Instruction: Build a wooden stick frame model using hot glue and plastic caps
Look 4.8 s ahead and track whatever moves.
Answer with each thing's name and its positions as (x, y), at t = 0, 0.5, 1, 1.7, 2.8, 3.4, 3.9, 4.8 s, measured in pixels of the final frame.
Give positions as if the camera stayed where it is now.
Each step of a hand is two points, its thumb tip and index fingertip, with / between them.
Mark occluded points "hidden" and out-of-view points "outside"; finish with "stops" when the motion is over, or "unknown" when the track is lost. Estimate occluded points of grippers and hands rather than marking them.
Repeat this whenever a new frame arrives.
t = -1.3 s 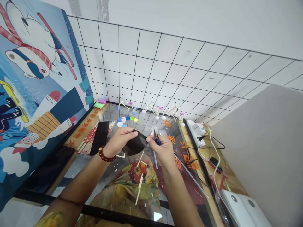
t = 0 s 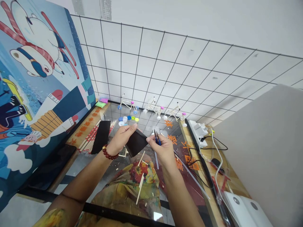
black flexible sheet: (136, 143) (137, 144) (138, 147) (136, 140) (132, 139) (131, 138) (131, 139) (128, 145)
small blue-handled scissors: (157, 139) (156, 140) (155, 141) (158, 140) (151, 142) (149, 142) stops
left hand: (140, 126)/(140, 135) (142, 132)/(139, 136) (145, 135)/(138, 143) unknown
right hand: (147, 139)/(148, 142) (146, 139)/(147, 143) (144, 140)/(145, 144) (147, 138)/(148, 143) (151, 136)/(144, 138) (150, 136)/(143, 143) stops

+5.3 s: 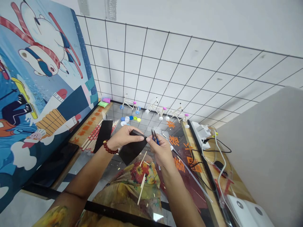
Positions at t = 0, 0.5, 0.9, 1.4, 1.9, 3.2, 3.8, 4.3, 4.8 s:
black flexible sheet: (132, 149) (135, 140) (133, 140) (134, 140) (134, 143) (131, 147) (136, 145) (140, 153) (142, 158)
small blue-handled scissors: (155, 138) (153, 142) (153, 143) (151, 144) (153, 144) (156, 138) (155, 142) (161, 149) (160, 155)
left hand: (145, 139)/(144, 137) (142, 132)/(140, 133) (141, 131)/(139, 132) (140, 129)/(139, 131) (144, 133)/(142, 133) (141, 140)/(142, 135) (145, 134)/(143, 137) (151, 143)/(147, 149) (154, 147)/(146, 153)
right hand: (147, 138)/(148, 141) (153, 136)/(147, 140) (153, 136)/(147, 142) (152, 137)/(147, 144) (153, 136)/(148, 142) (149, 140)/(148, 142) (148, 140)/(148, 143) (151, 148)/(153, 148) (152, 153)/(153, 157)

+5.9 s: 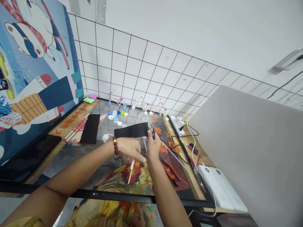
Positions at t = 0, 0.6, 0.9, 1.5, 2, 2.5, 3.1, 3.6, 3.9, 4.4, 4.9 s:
black flexible sheet: (133, 131) (134, 126) (130, 128) (134, 130) (137, 132) (137, 132) (128, 126) (124, 125) (124, 125) (126, 125) (127, 125)
small blue-handled scissors: (154, 134) (146, 136) (146, 135) (148, 135) (151, 135) (151, 135) (144, 139) (135, 141) (135, 142) (137, 141) (138, 141)
left hand: (147, 156)/(139, 157) (141, 129)/(139, 128) (139, 131)/(136, 131) (140, 135)/(139, 133) (140, 140)/(139, 138) (143, 141)/(141, 140) (134, 130)/(133, 131) (132, 127)/(129, 130) (131, 127)/(129, 130) (134, 128)/(133, 130) (135, 130)/(133, 132)
right hand: (149, 132)/(146, 134) (142, 134)/(140, 137) (142, 134)/(140, 136) (142, 134)/(143, 134) (145, 133)/(147, 136) (145, 133)/(147, 135) (145, 133)/(139, 136) (137, 134)/(132, 141) (137, 135)/(131, 141) (138, 134)/(132, 140) (139, 133)/(134, 140)

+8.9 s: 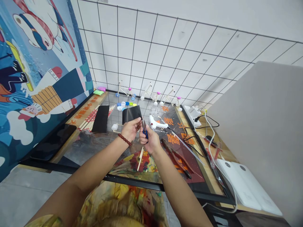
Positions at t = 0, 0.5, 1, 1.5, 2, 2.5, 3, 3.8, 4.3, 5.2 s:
black flexible sheet: (132, 114) (132, 114) (131, 114) (131, 114) (132, 114) (132, 114) (133, 114) (137, 115) (139, 115) (140, 116)
small blue-handled scissors: (145, 131) (145, 131) (145, 131) (145, 131) (146, 130) (144, 131) (145, 131) (148, 131) (149, 129) (151, 129)
left hand: (141, 118)/(140, 119) (141, 118)/(139, 119) (141, 118)/(139, 119) (141, 118)/(139, 119) (141, 119)/(139, 119) (140, 118)/(139, 120) (143, 118)/(142, 122) (146, 121)/(143, 127) (148, 123)/(144, 125) (148, 123)/(144, 121)
right hand: (145, 122)/(142, 130) (145, 122)/(142, 130) (145, 122)/(141, 130) (145, 123)/(142, 130) (147, 122)/(142, 129) (145, 122)/(141, 130) (145, 123)/(142, 130) (147, 122)/(145, 130) (150, 121)/(146, 129) (152, 120)/(148, 127)

